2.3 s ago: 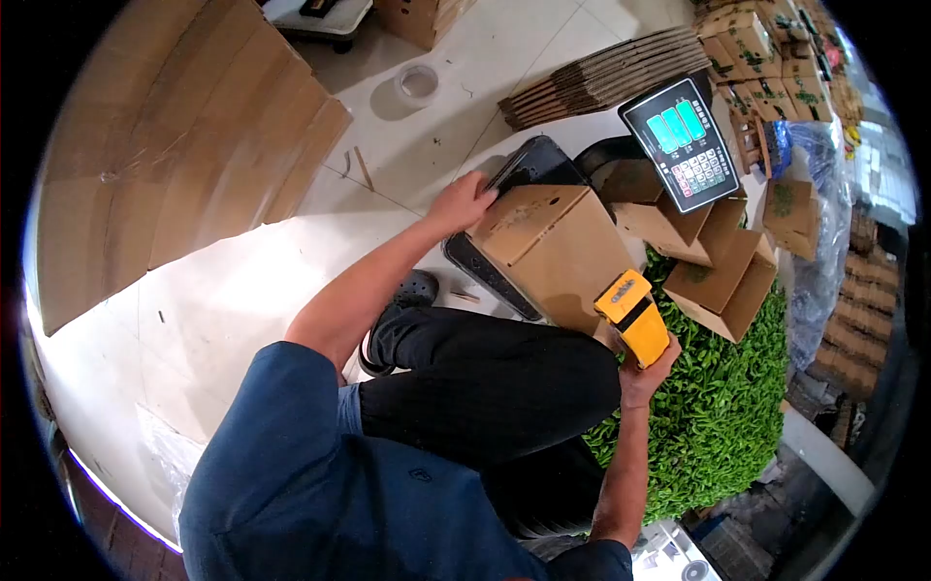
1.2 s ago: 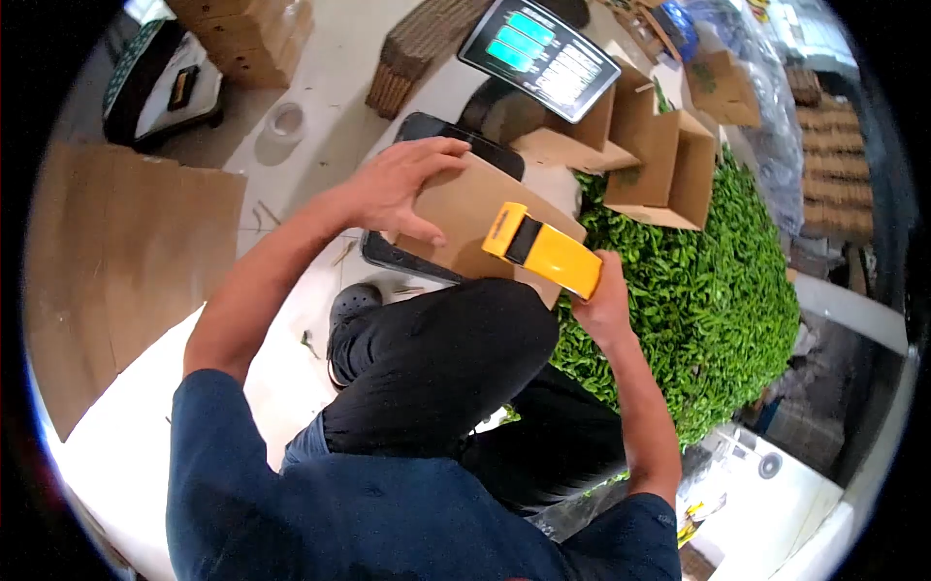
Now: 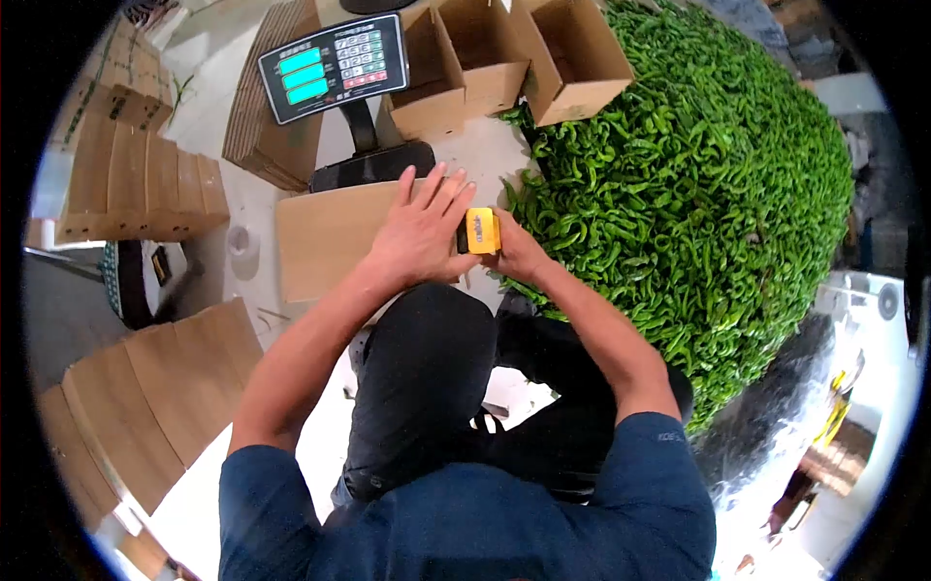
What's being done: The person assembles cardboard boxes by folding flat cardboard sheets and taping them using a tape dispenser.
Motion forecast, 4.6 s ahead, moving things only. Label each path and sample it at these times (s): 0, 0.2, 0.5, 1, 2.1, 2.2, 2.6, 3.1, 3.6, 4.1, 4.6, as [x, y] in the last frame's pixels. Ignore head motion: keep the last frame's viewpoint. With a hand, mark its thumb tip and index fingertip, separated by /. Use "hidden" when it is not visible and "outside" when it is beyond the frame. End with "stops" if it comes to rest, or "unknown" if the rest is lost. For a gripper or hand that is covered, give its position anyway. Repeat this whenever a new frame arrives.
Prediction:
yellow tape dispenser: [480, 231] [475, 231] [462, 229] [489, 224] [508, 192] [503, 194] [495, 204] [734, 183] [684, 148] [639, 134] [581, 247]
brown cardboard box: [356, 237] [363, 238] [368, 233] [389, 233] [366, 236] [366, 237] [369, 240] [613, 221] [701, 34] [638, 45] [642, 56]
left hand: [474, 256]/[466, 185] [471, 254]/[470, 189] [474, 254]/[463, 198] [461, 237]/[477, 189] [274, 231]/[295, 221] [284, 237]/[303, 228] [309, 239]/[324, 228] [424, 218]/[428, 216] [240, 195]/[244, 186] [209, 152]/[217, 155] [211, 151]/[223, 153]
right hand: [480, 257]/[489, 208] [476, 252]/[477, 193] [471, 245]/[469, 206] [464, 238]/[468, 224] [490, 190]/[480, 174] [490, 194]/[471, 180] [480, 209]/[464, 207] [720, 190]/[711, 177] [704, 124]/[698, 117] [670, 122]/[664, 111] [617, 247]/[606, 225]

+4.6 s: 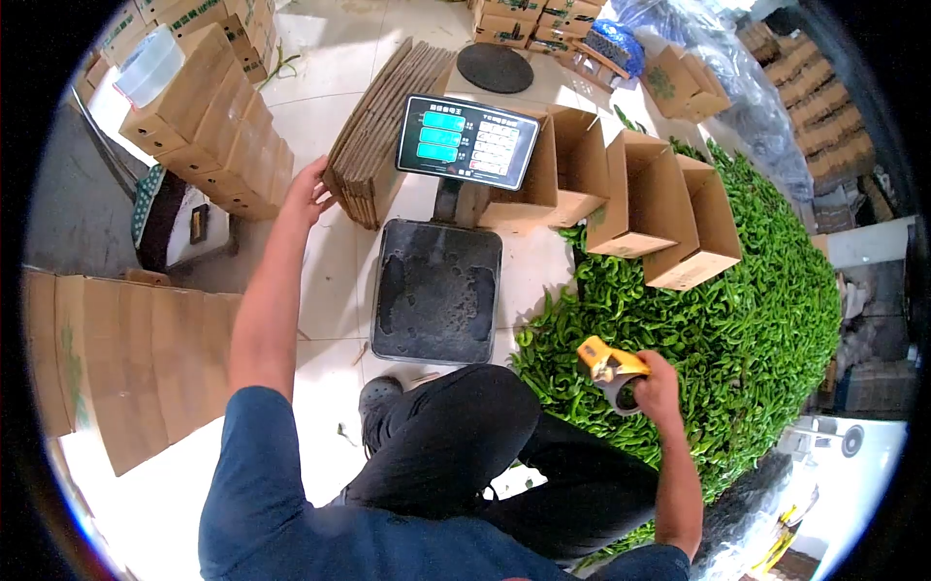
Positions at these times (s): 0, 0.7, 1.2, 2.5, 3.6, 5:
yellow tape dispenser: [614, 370] [586, 375] [679, 360] [614, 291] [578, 245] [560, 288]
brown cardboard box: [364, 116] [277, 238] [281, 326] [456, 304] [468, 300] [470, 310]
left hand: [324, 155]/[328, 161] [265, 356]/[258, 349] [202, 454]/[194, 451] [385, 292]/[352, 268] [382, 277]/[371, 242] [451, 328]/[446, 301]
right hand: [641, 377]/[638, 358] [615, 381]/[617, 363] [674, 353]/[659, 350] [600, 313]/[601, 292] [567, 260]/[548, 243] [558, 309]/[567, 289]

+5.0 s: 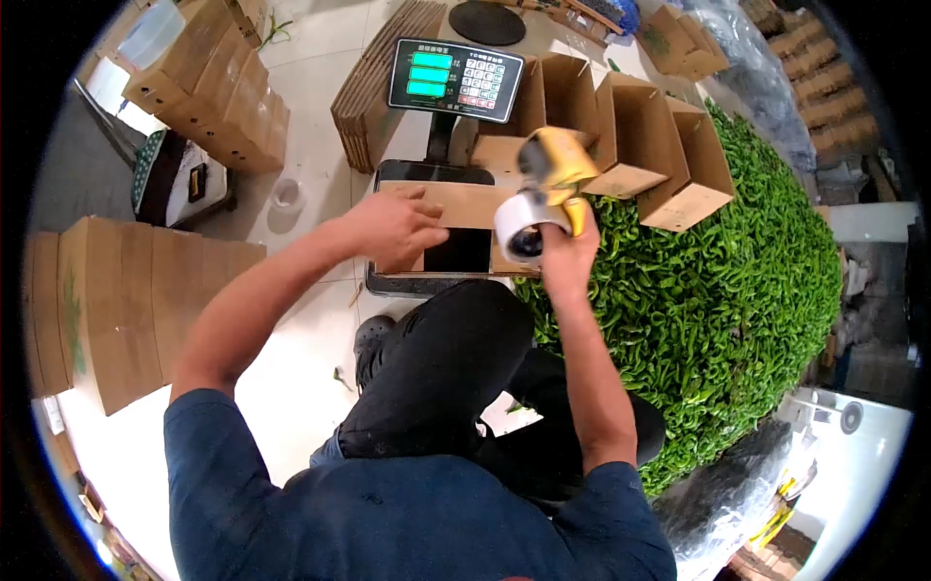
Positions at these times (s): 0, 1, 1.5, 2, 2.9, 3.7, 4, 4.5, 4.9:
yellow tape dispenser: [544, 196] [499, 204] [509, 211] [501, 221] [503, 224] [492, 221] stops
left hand: [438, 240]/[434, 218] [470, 231]/[469, 205] [475, 231]/[466, 189] [464, 236]/[466, 192] [445, 212]/[453, 217] [317, 217]/[325, 226] [323, 223]/[329, 230] [357, 227]/[359, 232] [380, 244]/[367, 237]
right hand: [543, 217]/[552, 197] [516, 223]/[532, 194] [519, 228]/[534, 202] [517, 235]/[528, 207] [522, 240]/[527, 204] [523, 234]/[529, 202] [518, 232]/[520, 194] stops

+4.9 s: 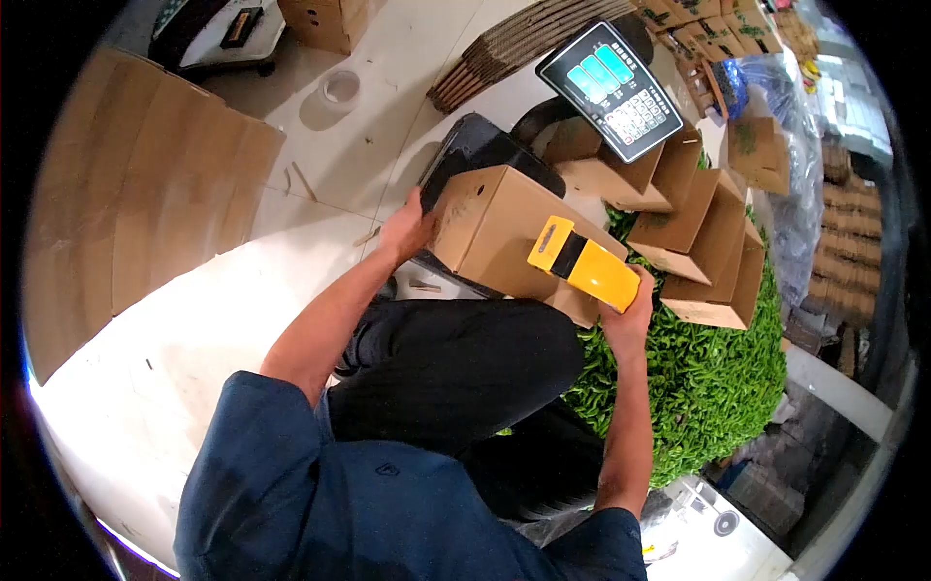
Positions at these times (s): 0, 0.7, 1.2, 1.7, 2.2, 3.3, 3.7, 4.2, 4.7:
yellow tape dispenser: [585, 264] [580, 263] [585, 271] [624, 302] [585, 279] [551, 254] [545, 240] [570, 255] [574, 224]
brown cardboard box: [519, 241] [528, 240] [544, 249] [553, 254] [528, 244] [597, 287] [586, 286] [587, 283] [566, 275]
left hand: [437, 208]/[422, 190] [448, 169]/[459, 158] [496, 267]/[524, 197] [498, 266]/[525, 200] [610, 328]/[635, 268] [598, 306]/[630, 276] [601, 303]/[627, 280] [611, 278]/[629, 252] [598, 283]/[623, 253]
right hand: [601, 290]/[628, 265] [600, 289]/[628, 266] [627, 301]/[644, 273] [649, 323]/[660, 301] [589, 287]/[594, 269] [564, 280]/[567, 270] [549, 267]/[552, 252] [597, 272]/[607, 270] [629, 253]/[624, 228]

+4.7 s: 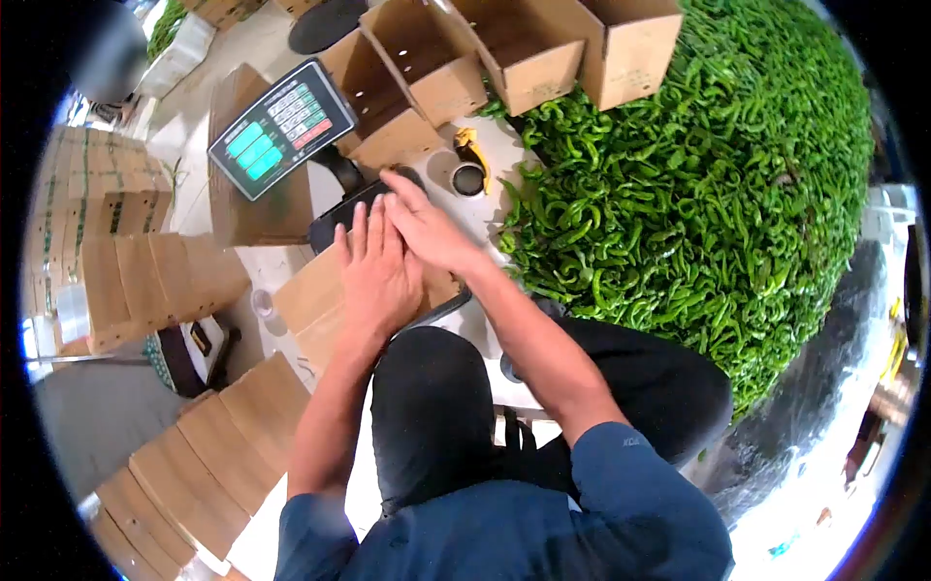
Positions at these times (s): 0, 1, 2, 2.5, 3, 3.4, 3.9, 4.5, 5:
brown cardboard box: [364, 293] [345, 290] [350, 262] [474, 171] [450, 167] [394, 195] [362, 220] [342, 243] [328, 272]
brown cardboard box: hidden hidden hidden hidden hidden [199, 192] [204, 215] [187, 237] [169, 253]
left hand: [411, 248]/[388, 206] [321, 309]/[351, 303] [233, 271]/[214, 261] [228, 251]/[208, 225] [231, 256]/[207, 229] [228, 258]/[205, 240] [232, 286]/[225, 281] [214, 296]/[207, 296] [202, 319]/[195, 316]
right hand: [389, 199]/[389, 175] [456, 220]/[462, 247] [482, 216]/[488, 229] [603, 157]/[604, 168] [585, 159]/[626, 140] [545, 165]/[569, 140] [511, 197]/[528, 171] [488, 225]/[496, 192] [470, 243]/[477, 207]

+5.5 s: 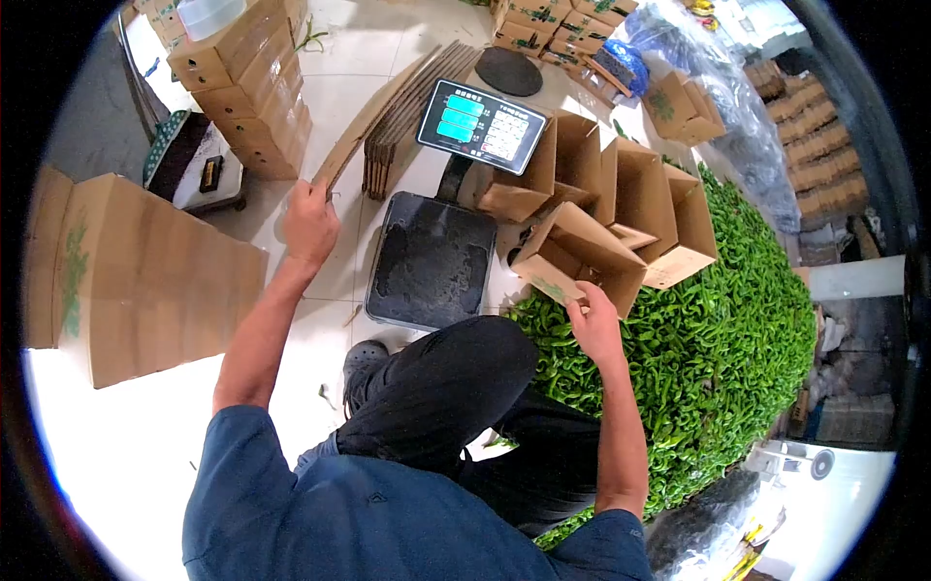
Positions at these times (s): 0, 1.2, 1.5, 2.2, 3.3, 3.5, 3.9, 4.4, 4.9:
brown cardboard box: [367, 116] [321, 118] [327, 230] [432, 260] [461, 264] [465, 272] [457, 255] [459, 261] [457, 270]
left hand: [324, 200]/[327, 187] [260, 232]/[256, 203] [144, 330]/[133, 309] [354, 218]/[322, 191] [376, 247]/[369, 232] [376, 228]/[371, 205] [427, 211]/[432, 179] [430, 268]/[433, 251] [476, 251]/[463, 219]
right hand: [570, 301]/[580, 285] [565, 298]/[573, 282] [590, 276]/[586, 267] [522, 287]/[529, 280] [537, 226]/[532, 218] [550, 225]/[536, 228] [496, 244]/[530, 216] [537, 266]/[536, 241] [507, 244]/[523, 232]

